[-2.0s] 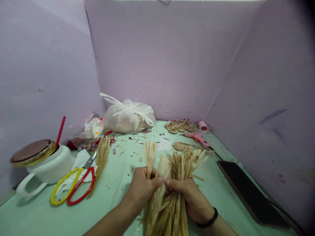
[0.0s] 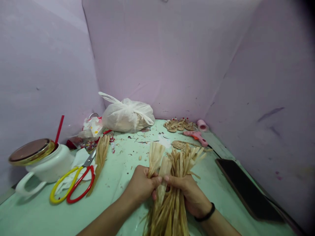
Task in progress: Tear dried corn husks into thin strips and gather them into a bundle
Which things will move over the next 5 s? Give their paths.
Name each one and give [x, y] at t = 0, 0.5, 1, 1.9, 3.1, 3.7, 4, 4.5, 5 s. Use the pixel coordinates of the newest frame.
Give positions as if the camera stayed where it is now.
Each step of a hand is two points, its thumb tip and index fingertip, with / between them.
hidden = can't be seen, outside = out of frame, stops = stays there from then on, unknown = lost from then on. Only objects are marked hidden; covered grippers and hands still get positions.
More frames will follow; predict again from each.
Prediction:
bundle of corn husk strips: [176, 193] [174, 194] [172, 198] [184, 187] [180, 189] [178, 193] [174, 197] [178, 191] [197, 185]
dried corn husk: [157, 173] [162, 172] [165, 177] [125, 145] [158, 167] [158, 186] [160, 183] [151, 172] [128, 156]
left hand: [167, 178]/[162, 187] [165, 184]/[158, 189] [161, 184]/[158, 195] [130, 146]/[130, 148] [164, 168]/[166, 186] [170, 180]/[167, 185] [172, 182]/[167, 191] [158, 165]/[154, 169] [138, 149]/[136, 151]
right hand: [166, 178]/[168, 185] [166, 182]/[164, 174] [164, 178]/[165, 175] [176, 166]/[179, 168] [172, 168]/[171, 165] [166, 181]/[166, 176] [167, 185]/[169, 184] [170, 169]/[170, 170] [189, 163]/[186, 157]

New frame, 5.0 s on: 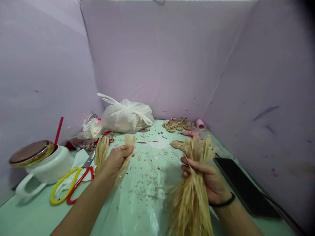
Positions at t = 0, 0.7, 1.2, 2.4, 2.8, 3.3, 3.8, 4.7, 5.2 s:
bundle of corn husk strips: [195, 184] [172, 193] [173, 195] [190, 186] [172, 194] [172, 194] [172, 193] [175, 188] [181, 182]
dried corn husk: [127, 156] [159, 176] [160, 178] [141, 167] [162, 174] [163, 175] [165, 174] hidden hidden
wide dried corn husk: [101, 153] [101, 153] [101, 153] [101, 153] [101, 153] [101, 153] [101, 153] [101, 153] [95, 144]
left hand: [137, 150]/[135, 151] [168, 183]/[164, 177] [163, 184]/[158, 189] [145, 161]/[146, 157] [163, 179]/[158, 179] [163, 179]/[160, 181] [164, 177]/[160, 180] [168, 179]/[166, 189] [119, 149]/[119, 149]
right hand: [186, 162]/[184, 156] [164, 180]/[160, 171] [163, 182]/[160, 171] [181, 169]/[181, 171] [163, 180]/[160, 171] [162, 179]/[160, 171] [163, 180]/[161, 174] [166, 176]/[161, 186] [171, 169]/[171, 168]

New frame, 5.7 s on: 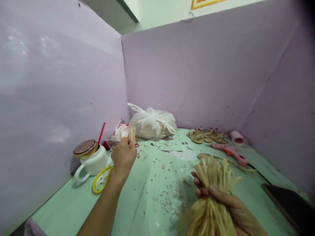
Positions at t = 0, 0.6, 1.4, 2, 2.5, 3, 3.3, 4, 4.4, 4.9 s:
bundle of corn husk strips: [213, 202] [217, 199] [219, 202] [219, 201] [219, 198] [216, 201] [222, 202] [227, 202] [256, 200] [249, 201]
wide dried corn husk: [131, 139] [190, 190] [198, 199] [197, 201] [198, 196] [196, 202] [201, 201] [207, 195] [228, 192] [225, 191]
silver foil strip: hidden hidden [133, 153] [137, 158] [170, 158] [185, 189] [181, 190] [164, 193] [166, 193] [168, 193]
red cord: hidden [129, 144] [131, 151] [127, 146] [142, 152] [143, 161] [136, 152] [137, 145] stops
left hand: [132, 145]/[133, 146] [182, 181]/[181, 185] [134, 160]/[129, 163] [136, 159]/[136, 160] [173, 160]/[171, 159] [179, 179]/[184, 184] [142, 132]/[142, 131] [182, 173]/[189, 177] [165, 154]/[165, 154] [178, 182]/[178, 186]
right hand: [206, 190]/[198, 178] [201, 185]/[201, 186] [203, 185]/[206, 189] [204, 186]/[208, 193] [206, 183]/[203, 183] [203, 181]/[201, 178] [210, 178]/[209, 174] [217, 179]/[214, 171] [242, 171]/[242, 165] [238, 173]/[237, 166]

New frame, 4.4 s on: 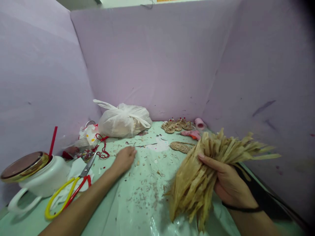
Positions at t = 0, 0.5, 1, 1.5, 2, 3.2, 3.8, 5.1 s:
bundle of corn husk strips: [207, 176] [202, 178] [214, 173] [219, 171] [190, 186] [175, 195] [175, 194] [173, 196]
wide dried corn husk: [186, 176] [184, 176] [192, 171] [197, 169] [171, 183] [153, 194] [156, 193] [151, 194]
silver foil strip: [140, 190] [143, 189] [124, 207] outside hidden hidden hidden hidden
left hand: [137, 151]/[138, 151] [146, 177]/[149, 180] outside/[172, 228] [179, 223]/[175, 193] [123, 201]/[123, 177] [164, 186]/[164, 181] [165, 185]/[166, 180] [161, 185]/[162, 181]
right hand: [197, 153]/[197, 147] [194, 156]/[194, 149] [205, 152]/[205, 144] [207, 151]/[209, 146] [183, 161]/[181, 154] [162, 184]/[160, 171] [164, 182]/[160, 171] [159, 184]/[161, 182]

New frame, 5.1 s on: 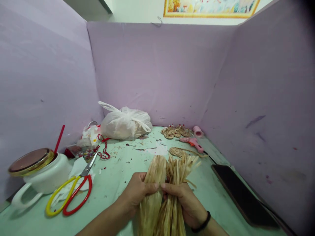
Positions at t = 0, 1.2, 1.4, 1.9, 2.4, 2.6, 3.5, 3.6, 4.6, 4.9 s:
bundle of corn husk strips: [173, 198] [174, 207] [174, 208] [174, 205] [208, 194] [225, 192] [174, 202] stops
wide dried corn husk: [153, 195] [152, 202] [154, 202] [154, 198] [133, 176] [126, 176] [150, 191] [151, 192] [151, 193] [152, 194]
left hand: [162, 187]/[163, 183] [164, 194]/[161, 195] [163, 193]/[159, 195] [162, 191]/[163, 187] [140, 166]/[140, 164] [136, 162]/[137, 160] [160, 184]/[164, 179] [161, 184]/[164, 179] [163, 186]/[164, 182] [166, 189]/[166, 187]
right hand: [161, 186]/[162, 184] [160, 193]/[160, 182] [160, 191]/[160, 179] [163, 189]/[160, 184] [201, 174]/[199, 171] [222, 173]/[208, 157] [162, 181]/[165, 186] [164, 175]/[167, 185] [161, 180]/[165, 183] [159, 184]/[162, 187]

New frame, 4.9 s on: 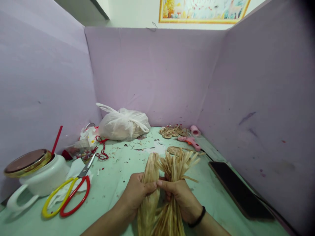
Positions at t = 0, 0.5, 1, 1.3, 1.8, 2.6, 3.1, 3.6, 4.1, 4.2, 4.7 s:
bundle of corn husk strips: [173, 197] [172, 197] [171, 199] [171, 197] [183, 190] [168, 199] [168, 201] [169, 201] [168, 201] [168, 199] [169, 198]
wide dried corn husk: [150, 191] [150, 192] [152, 194] [149, 190] [139, 178] [149, 193] [150, 195] [152, 195] [151, 195] [150, 191] [148, 191]
left hand: [163, 185]/[163, 184] [161, 186]/[162, 186] [160, 189]/[161, 192] [158, 183]/[158, 184] [146, 170]/[146, 171] [160, 186]/[159, 183] [159, 185]/[156, 187] [158, 186]/[157, 189] [159, 186]/[158, 187] [158, 183]/[158, 183] [157, 179]/[159, 183]
right hand: [156, 181]/[160, 184] [156, 184]/[161, 185] [160, 187]/[163, 189] [158, 182]/[159, 179] [175, 170]/[179, 165] [156, 182]/[156, 183] [156, 187]/[154, 179] [157, 187]/[155, 181] [158, 187]/[155, 182] [157, 183]/[155, 180] [159, 181]/[157, 181]

